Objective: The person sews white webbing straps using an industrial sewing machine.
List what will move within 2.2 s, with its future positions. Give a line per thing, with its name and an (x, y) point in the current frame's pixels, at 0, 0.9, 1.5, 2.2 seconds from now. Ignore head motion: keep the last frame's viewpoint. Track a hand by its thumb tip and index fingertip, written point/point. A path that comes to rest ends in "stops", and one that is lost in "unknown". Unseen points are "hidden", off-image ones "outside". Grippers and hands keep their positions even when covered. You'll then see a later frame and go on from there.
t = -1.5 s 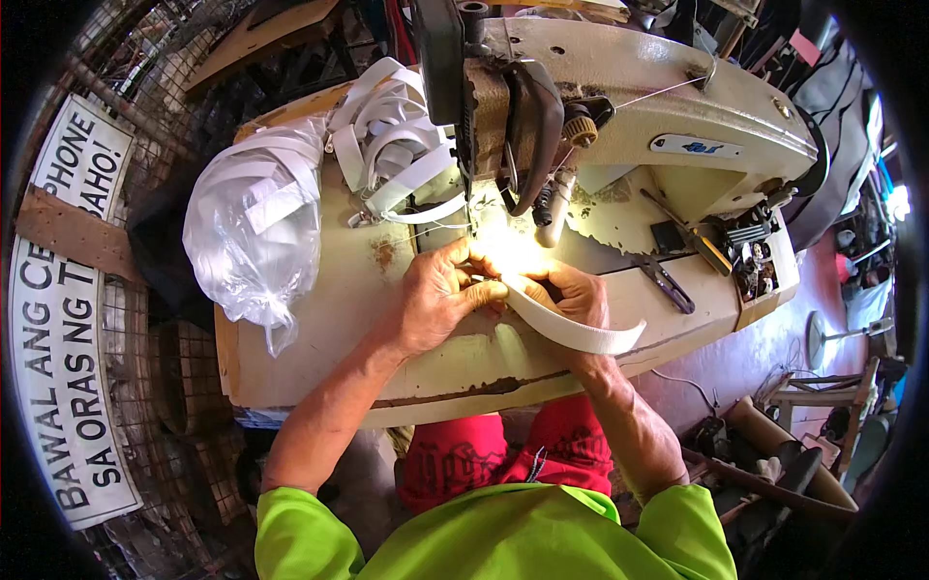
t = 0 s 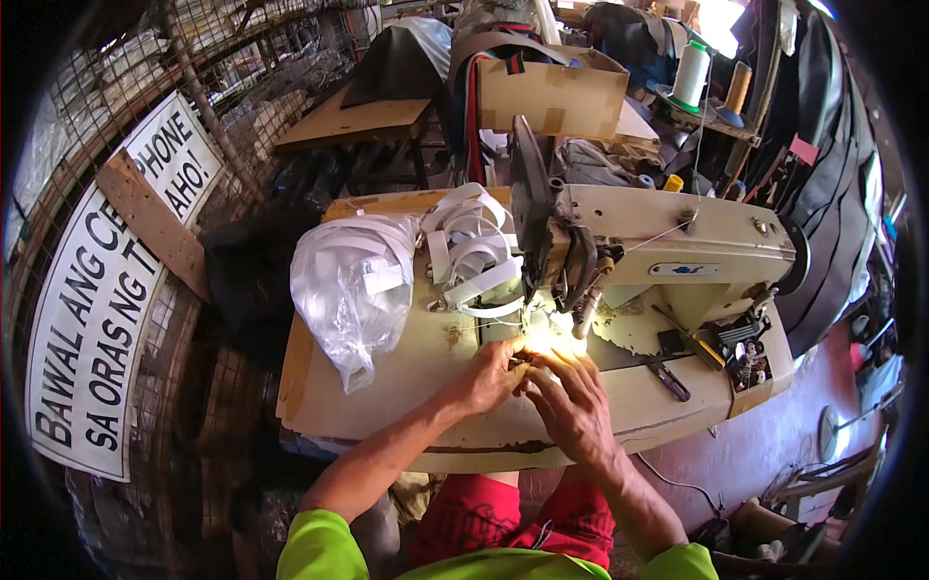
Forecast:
white webbing strap: hidden (612, 332) (526, 338) (523, 329)
left hand: (536, 366)/(538, 361) (517, 348)/(521, 341) (507, 351)/(519, 341) (511, 338)/(521, 327)
right hand: (541, 395)/(538, 374) (538, 354)/(535, 340) (539, 350)/(541, 339) (538, 340)/(542, 328)

